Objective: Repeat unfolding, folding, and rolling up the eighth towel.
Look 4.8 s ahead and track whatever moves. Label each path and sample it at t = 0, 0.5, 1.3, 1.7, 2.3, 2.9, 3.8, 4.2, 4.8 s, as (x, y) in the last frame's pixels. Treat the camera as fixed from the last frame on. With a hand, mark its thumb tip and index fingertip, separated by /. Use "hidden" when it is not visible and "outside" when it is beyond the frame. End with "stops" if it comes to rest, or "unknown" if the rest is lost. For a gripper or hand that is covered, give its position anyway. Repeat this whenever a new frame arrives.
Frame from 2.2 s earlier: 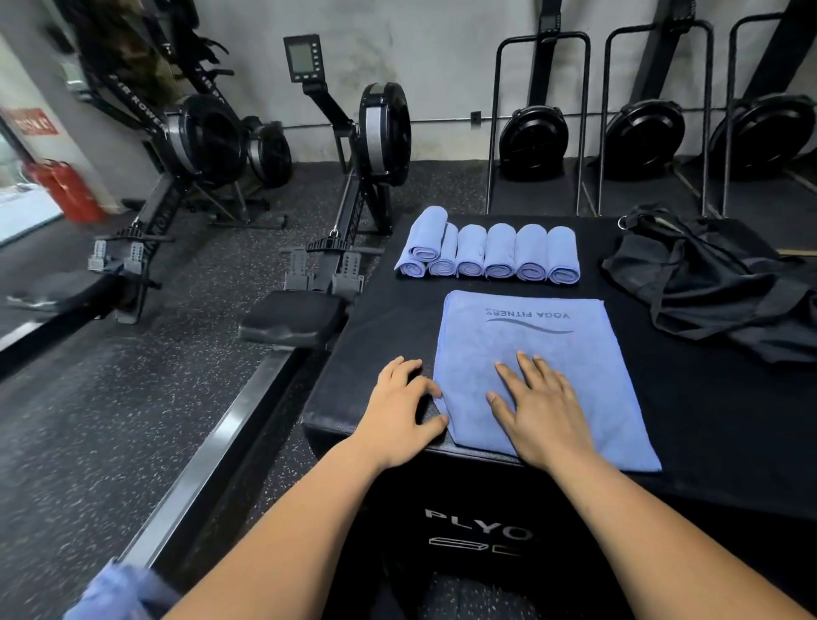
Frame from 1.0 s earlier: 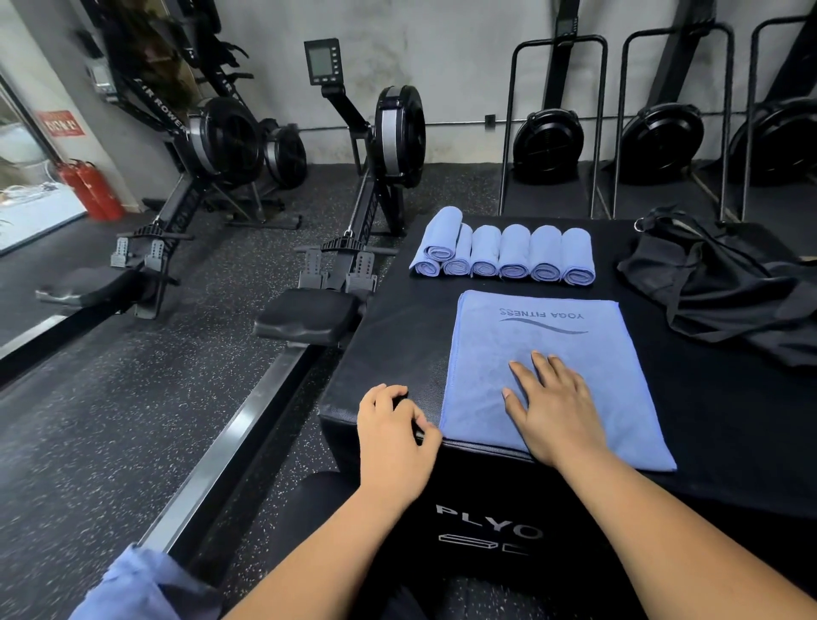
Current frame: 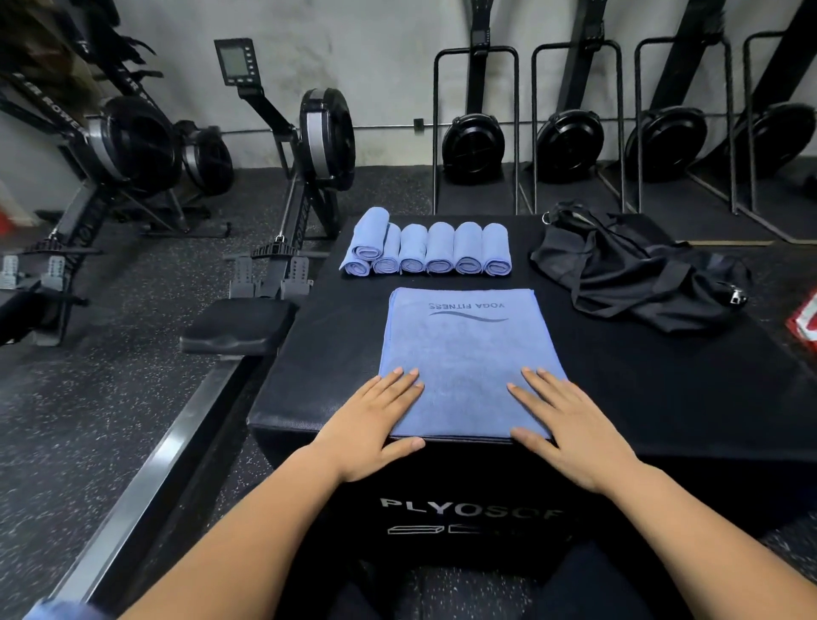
light blue towel: (470, 362) (469, 356) (467, 348) (465, 375) (467, 350) (466, 343) (466, 341) (462, 342) (464, 361)
left hand: (423, 438)/(421, 381) (417, 434)/(419, 403) (380, 384)/(379, 386) (374, 402)/(358, 419) (376, 316)/(378, 323) (390, 324)/(398, 314) (434, 354)/(422, 322) (443, 336)/(426, 308) (450, 364)/(425, 324)
right hand: (516, 431)/(513, 383) (527, 422)/(539, 423) (561, 387)/(564, 381) (567, 413)/(572, 415) (549, 323)/(549, 327) (539, 322)/(531, 314) (510, 337)/(517, 323) (467, 337)/(474, 311) (475, 359)/(487, 327)

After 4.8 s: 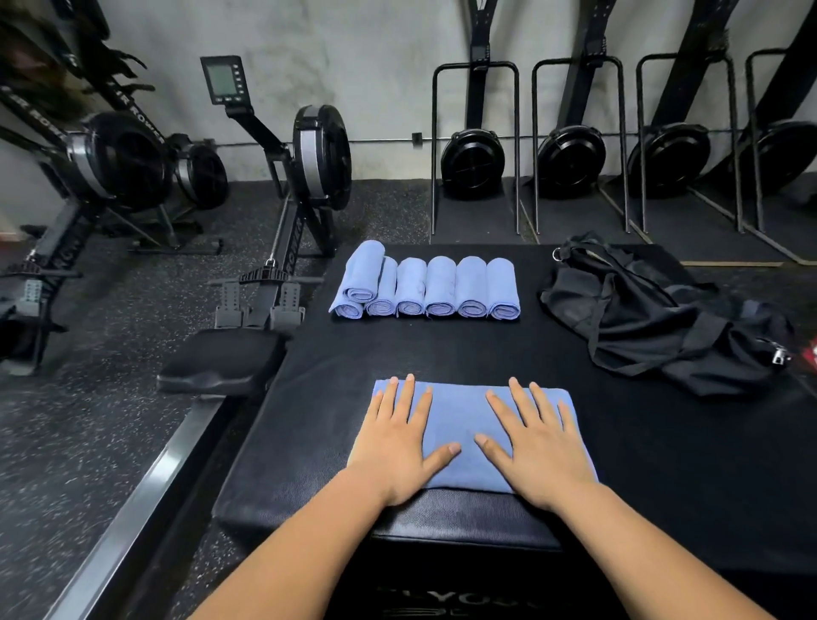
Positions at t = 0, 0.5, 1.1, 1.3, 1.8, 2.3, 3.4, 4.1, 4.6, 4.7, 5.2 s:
light blue towel: (470, 435) (498, 421) (479, 416) (476, 417) (481, 425) (482, 424) (477, 420) (477, 418) (476, 411) (476, 420) (475, 420)
left hand: (454, 441)/(425, 386) (437, 436)/(422, 402) (441, 445)/(440, 401) (450, 466)/(447, 413) (453, 487)/(451, 433) (460, 508)/(447, 475) (428, 461)/(415, 476) (436, 468)/(426, 459) (425, 457)/(423, 455) (425, 457)/(420, 465) (424, 457)/(418, 451)
right hand: (483, 436)/(495, 391) (462, 420)/(482, 392) (452, 415)/(466, 385) (462, 433)/(466, 394) (502, 489)/(498, 439) (506, 492)/(510, 481) (532, 476)/(545, 488) (530, 476)/(532, 470) (534, 467)/(535, 464) (533, 465)/(538, 470) (533, 467)/(538, 463)

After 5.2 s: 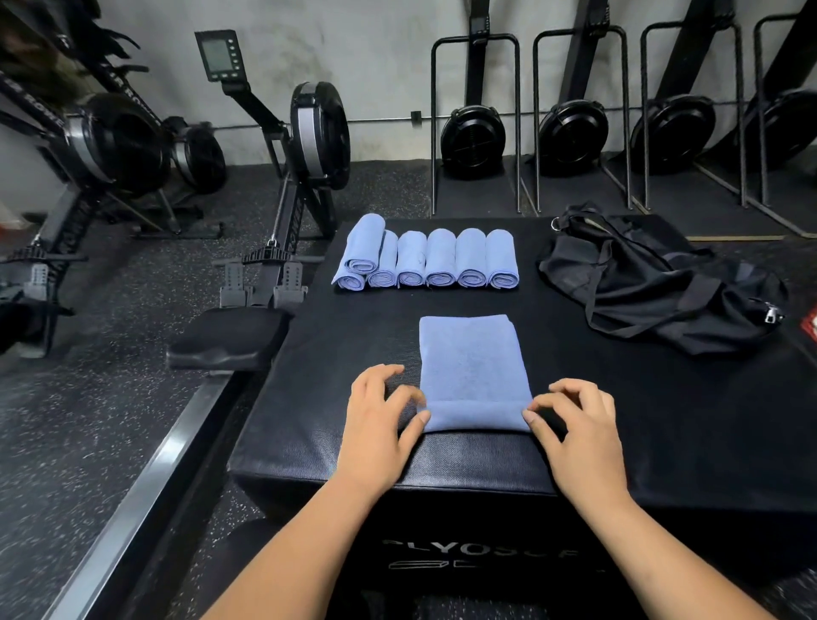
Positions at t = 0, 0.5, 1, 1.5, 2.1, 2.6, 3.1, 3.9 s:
light blue towel: (474, 377) (474, 373) (474, 389) (471, 385) (471, 399) (472, 397) (475, 404) (471, 410)
left hand: (425, 412)/(420, 406) (432, 420)/(427, 400) (422, 410)/(411, 427) (420, 407)/(423, 401) (419, 409)/(416, 418) (416, 404)/(418, 390) (424, 406)/(419, 411) (421, 401)/(401, 405)
right hand: (529, 420)/(534, 416) (526, 429)/(529, 402) (527, 422)/(537, 428) (531, 414)/(529, 397) (524, 410)/(528, 420) (533, 413)/(528, 402) (527, 406)/(531, 408) (522, 405)/(515, 400)

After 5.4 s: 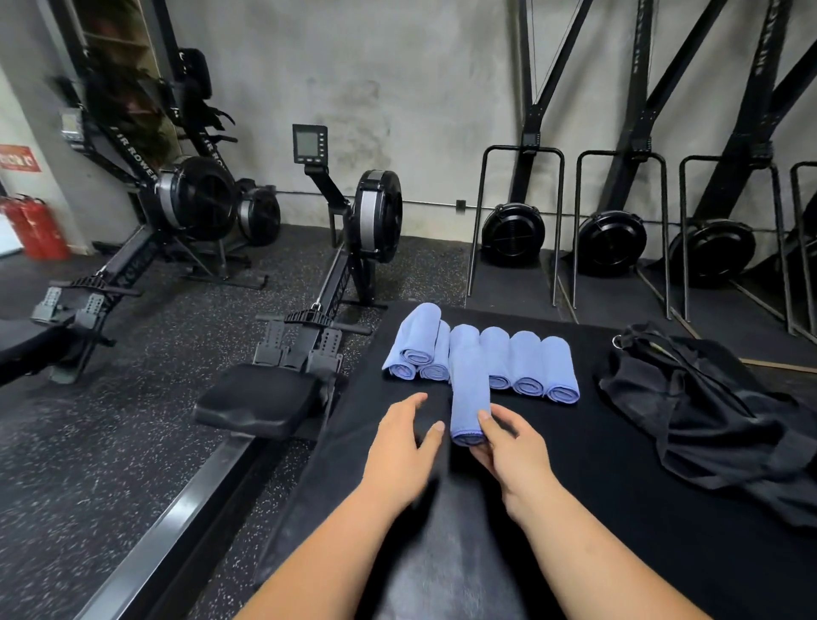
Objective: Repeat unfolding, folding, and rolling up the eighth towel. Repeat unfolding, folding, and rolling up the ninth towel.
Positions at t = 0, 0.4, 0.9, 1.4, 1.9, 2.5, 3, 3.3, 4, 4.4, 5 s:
light blue towel: (470, 395) (464, 338) (448, 333) stops
left hand: (439, 423)/(422, 393) (429, 442)/(407, 406) (428, 439)/(408, 408) (427, 439)/(409, 407) (397, 482)/(385, 454) outside/(152, 581) outside outside outside outside outside
right hand: (481, 418)/(485, 411) (467, 343)/(473, 348) (454, 339)/(462, 345) (440, 365)/(457, 333) (420, 438)/(434, 395) (211, 575)/(231, 511) outside outside outside outside outside

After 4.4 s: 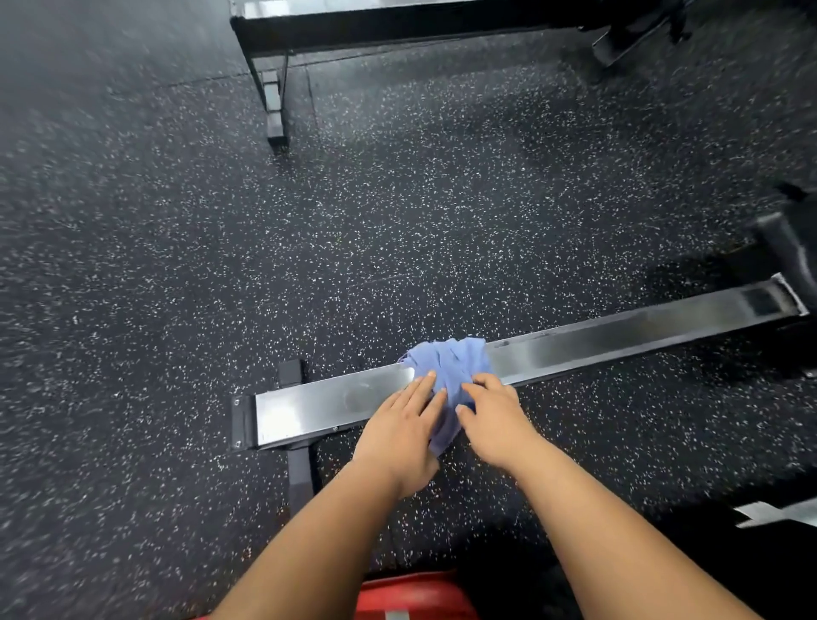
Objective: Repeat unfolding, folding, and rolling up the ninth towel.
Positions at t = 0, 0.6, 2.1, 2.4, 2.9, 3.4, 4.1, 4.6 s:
light blue towel: (457, 380) (482, 378) outside hidden hidden outside outside outside
left hand: (439, 445)/(441, 385) (429, 431)/(434, 379) unknown
right hand: (461, 408)/(463, 393) (512, 365)/(496, 358) unknown

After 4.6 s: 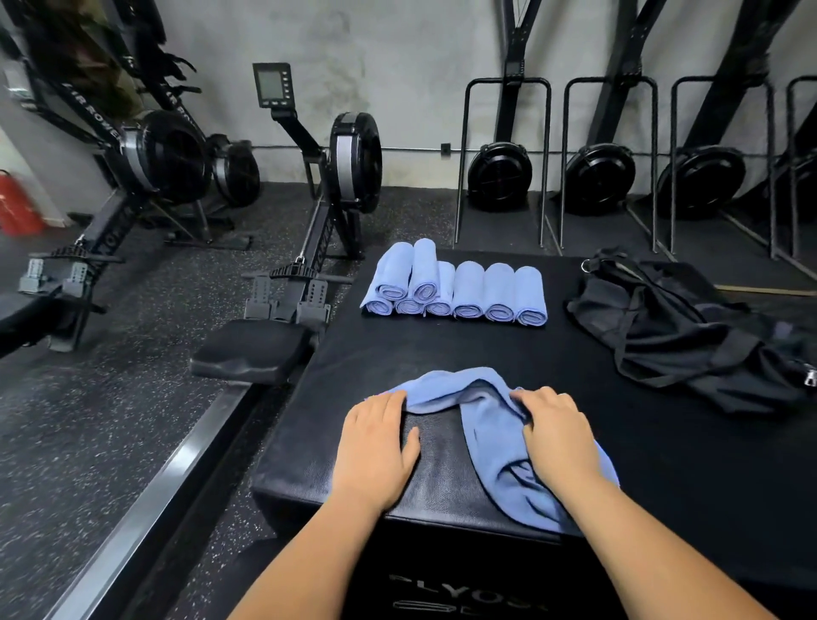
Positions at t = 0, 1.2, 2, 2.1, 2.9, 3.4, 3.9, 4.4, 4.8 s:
light blue towel: (504, 437) (528, 422) (529, 413) (527, 416) (534, 403) (536, 405) (560, 412) (567, 412) (565, 427)
left hand: (415, 429)/(404, 402) (463, 380)/(457, 351) (484, 444)/(479, 414) (491, 445)/(484, 410) (532, 457)/(524, 419) (521, 445)/(545, 431) (561, 462)/(565, 433) (588, 467)/(587, 443) (488, 391)/(489, 378)
right hand: (536, 423)/(517, 399) (534, 375)/(546, 357) (517, 442)/(522, 423) (517, 479)/(518, 442) (572, 438)/(568, 429) (552, 460)/(568, 454) (642, 427)/(640, 426) (632, 474)/(624, 433) (670, 446)/(657, 406)

